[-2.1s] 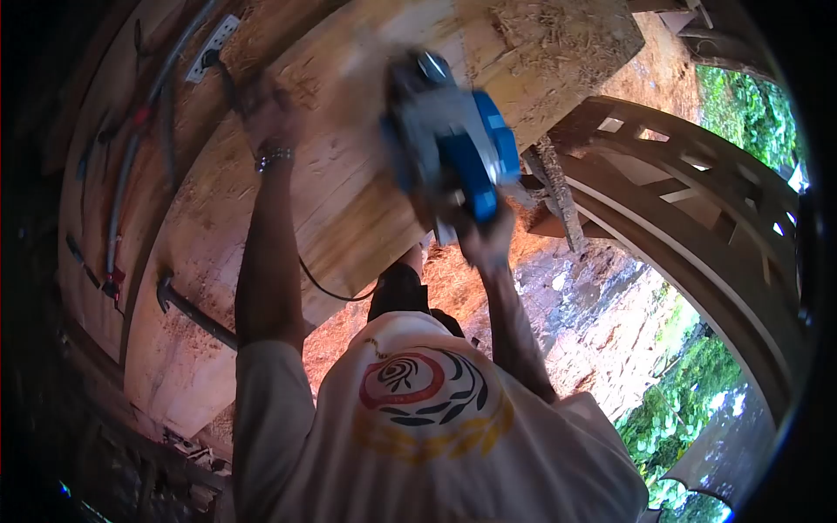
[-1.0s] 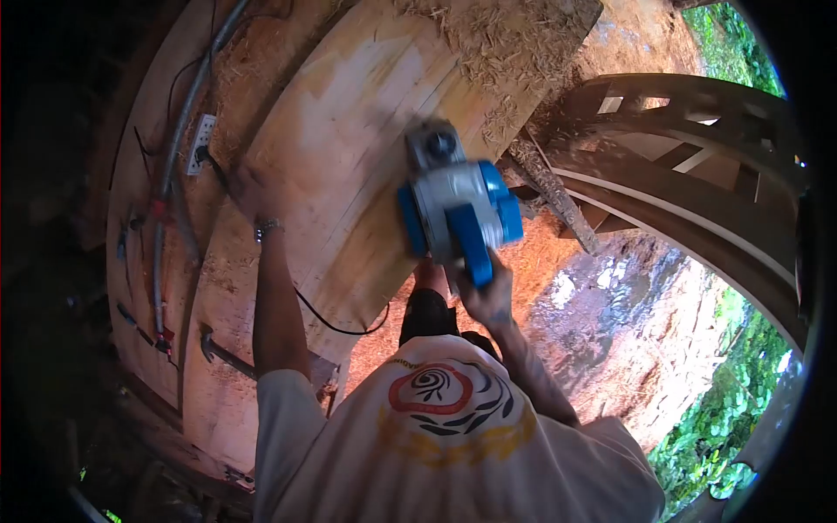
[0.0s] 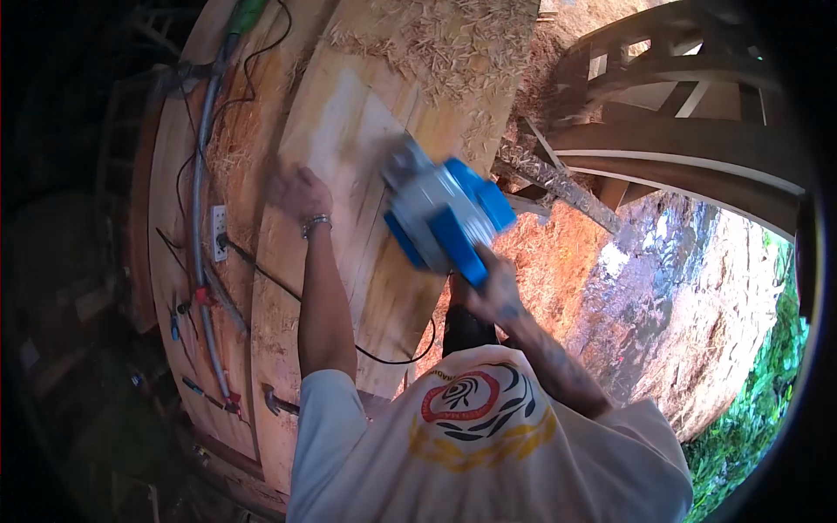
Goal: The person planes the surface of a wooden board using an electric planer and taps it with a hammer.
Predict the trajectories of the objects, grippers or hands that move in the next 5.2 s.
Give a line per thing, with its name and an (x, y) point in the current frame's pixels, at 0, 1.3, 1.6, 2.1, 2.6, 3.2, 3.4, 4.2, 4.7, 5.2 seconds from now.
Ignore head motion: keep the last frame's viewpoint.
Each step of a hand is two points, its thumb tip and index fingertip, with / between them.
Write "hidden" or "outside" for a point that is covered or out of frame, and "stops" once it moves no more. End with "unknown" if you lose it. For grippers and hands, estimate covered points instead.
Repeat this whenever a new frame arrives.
blue and silver electric planer: (438, 209) (421, 142) (355, 46) (460, 201) (354, 62) (455, 204) (401, 130) (440, 255) (317, 108) (431, 280)
right hand: (461, 280)/(467, 259) (439, 195)/(452, 184) (364, 59)/(374, 52) (473, 262)/(481, 253) (363, 56)/(376, 60) (471, 267)/(477, 261) (420, 178)/(431, 167) (454, 316)/(457, 307) (324, 106)/(338, 97) (449, 340)/(450, 326)

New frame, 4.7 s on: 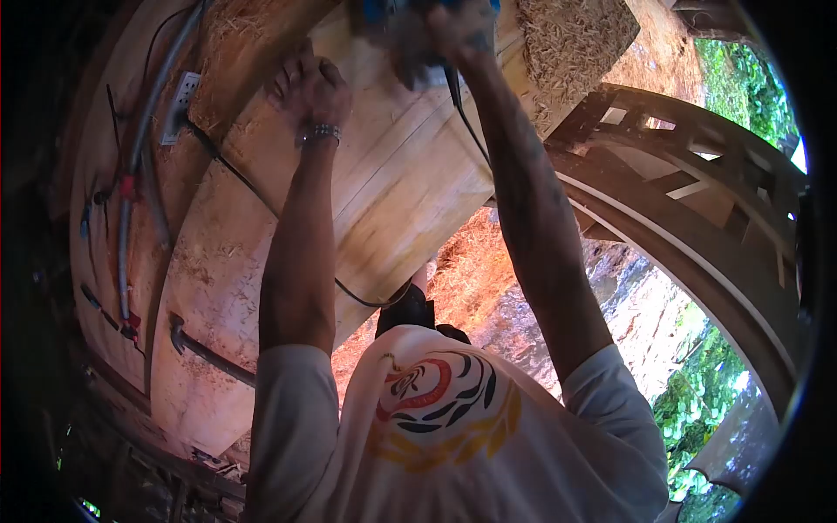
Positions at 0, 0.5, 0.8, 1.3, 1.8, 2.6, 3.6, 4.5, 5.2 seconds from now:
blue and silver electric planer: (405, 8) (440, 250) (397, 119) (399, 185) (344, 126) (550, 136) (535, 151) (528, 163) outside
left hand: (327, 63)/(304, 42) (316, 70)/(301, 45) (273, 107)/(258, 84) (261, 109)/(254, 89) (241, 113)/(232, 89) (266, 104)/(252, 91) outside outside outside
right hand: (422, 10)/(433, 11) (440, 321)/(444, 306) (407, 190)/(410, 174) (404, 263)/(410, 246) (348, 200)/(358, 167) (537, 196)/(538, 185) (525, 220)/(531, 213) (524, 229)/(528, 217) outside

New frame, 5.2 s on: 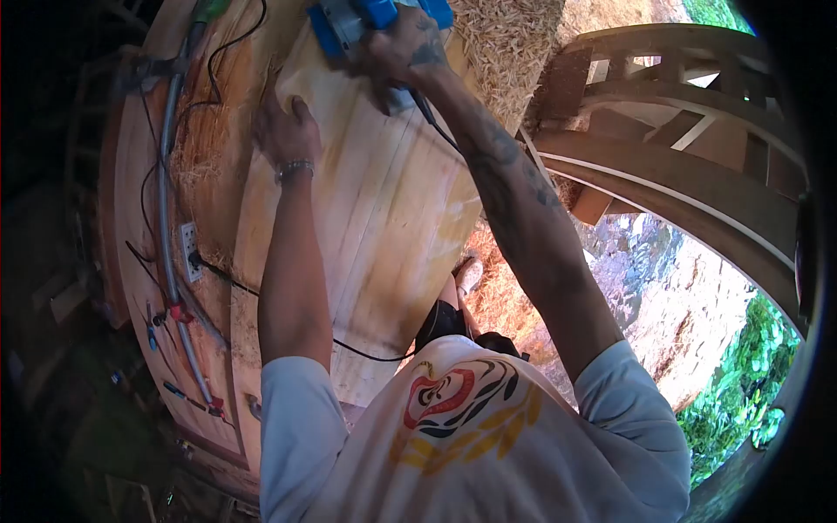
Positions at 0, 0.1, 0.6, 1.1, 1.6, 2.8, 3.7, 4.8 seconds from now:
blue and silver electric planer: (370, 16) (388, 39) (450, 173) (348, 24) (491, 174) (436, 56) (472, 126) (459, 97)
right hand: (364, 44)/(378, 39) (386, 85)/(402, 73) (464, 253)/(470, 243) (353, 19)/(376, 20) (507, 253)/(506, 245) (455, 113)/(463, 107) (485, 203)/(490, 193) (474, 166)/(481, 144)

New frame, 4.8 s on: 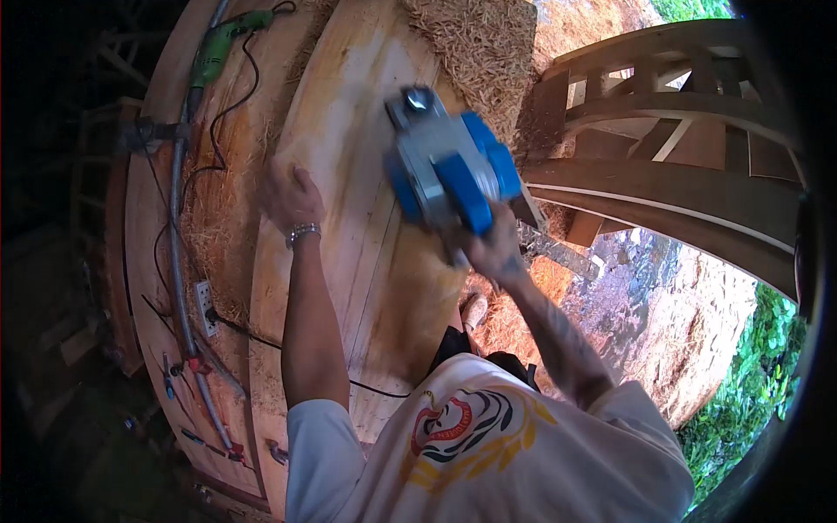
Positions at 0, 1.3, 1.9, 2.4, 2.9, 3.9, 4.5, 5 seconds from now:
blue and silver electric planer: (443, 160) (386, 61) (473, 248) (405, 124) (372, 73) (350, 63) (486, 170) outside
left hand: (297, 167)/(269, 157) (298, 165)/(269, 157) (298, 167)/(270, 159) (296, 166)/(268, 158) (296, 167)/(268, 158) (297, 170)/(270, 159) (307, 113)/(285, 118) (316, 85)/(292, 92)
right hand: (462, 222)/(467, 200) (388, 87)/(400, 82) (481, 308)/(485, 295) (422, 177)/(428, 160) (352, 36)/(367, 34) (367, 71)/(383, 71) (505, 238)/(509, 235) (383, 17)/(396, 14)

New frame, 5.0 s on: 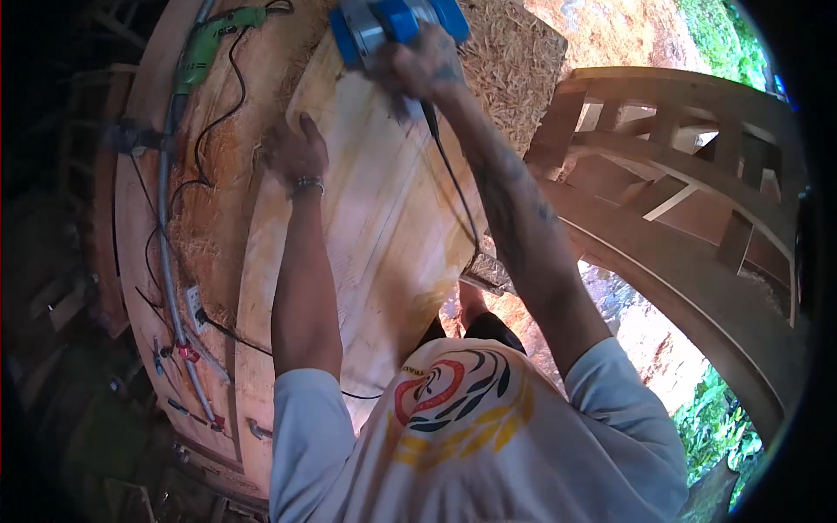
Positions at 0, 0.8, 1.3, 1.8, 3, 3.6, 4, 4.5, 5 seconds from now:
blue and silver electric planer: (390, 20) (441, 143) (419, 63) (444, 164) (423, 106) (452, 219) (442, 192) (397, 81) (481, 235)
right hand: (380, 63)/(398, 52) (441, 215)/(453, 195) (413, 118)/(426, 102) (449, 235)/(455, 221) (425, 169)/(432, 149) (456, 289)/(460, 275) (448, 267)/(452, 256) (382, 41)/(382, 54) (480, 304)/(484, 293)

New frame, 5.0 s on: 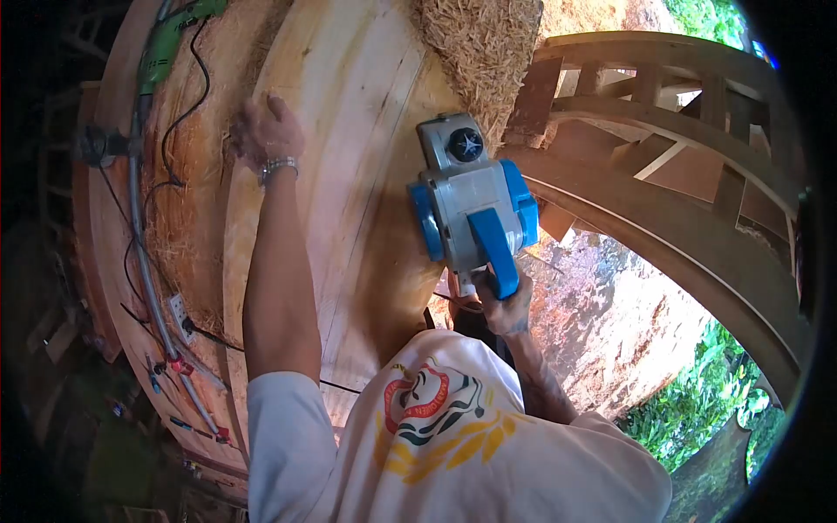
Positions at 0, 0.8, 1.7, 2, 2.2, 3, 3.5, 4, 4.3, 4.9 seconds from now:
blue and silver electric planer: (472, 201) (429, 26) outside (473, 169) (472, 156) (472, 163) (428, 22) (440, 80) (461, 265) (402, 19)
right hand: (479, 275)/(482, 263) (436, 86)/(440, 72) (406, 1)/(413, 7) (478, 242)/(482, 225) (477, 233)/(478, 212) (480, 240)/(482, 223) (428, 62)/(434, 53) (442, 145)/(447, 130) (463, 330)/(465, 317) (402, 61)/(405, 53)

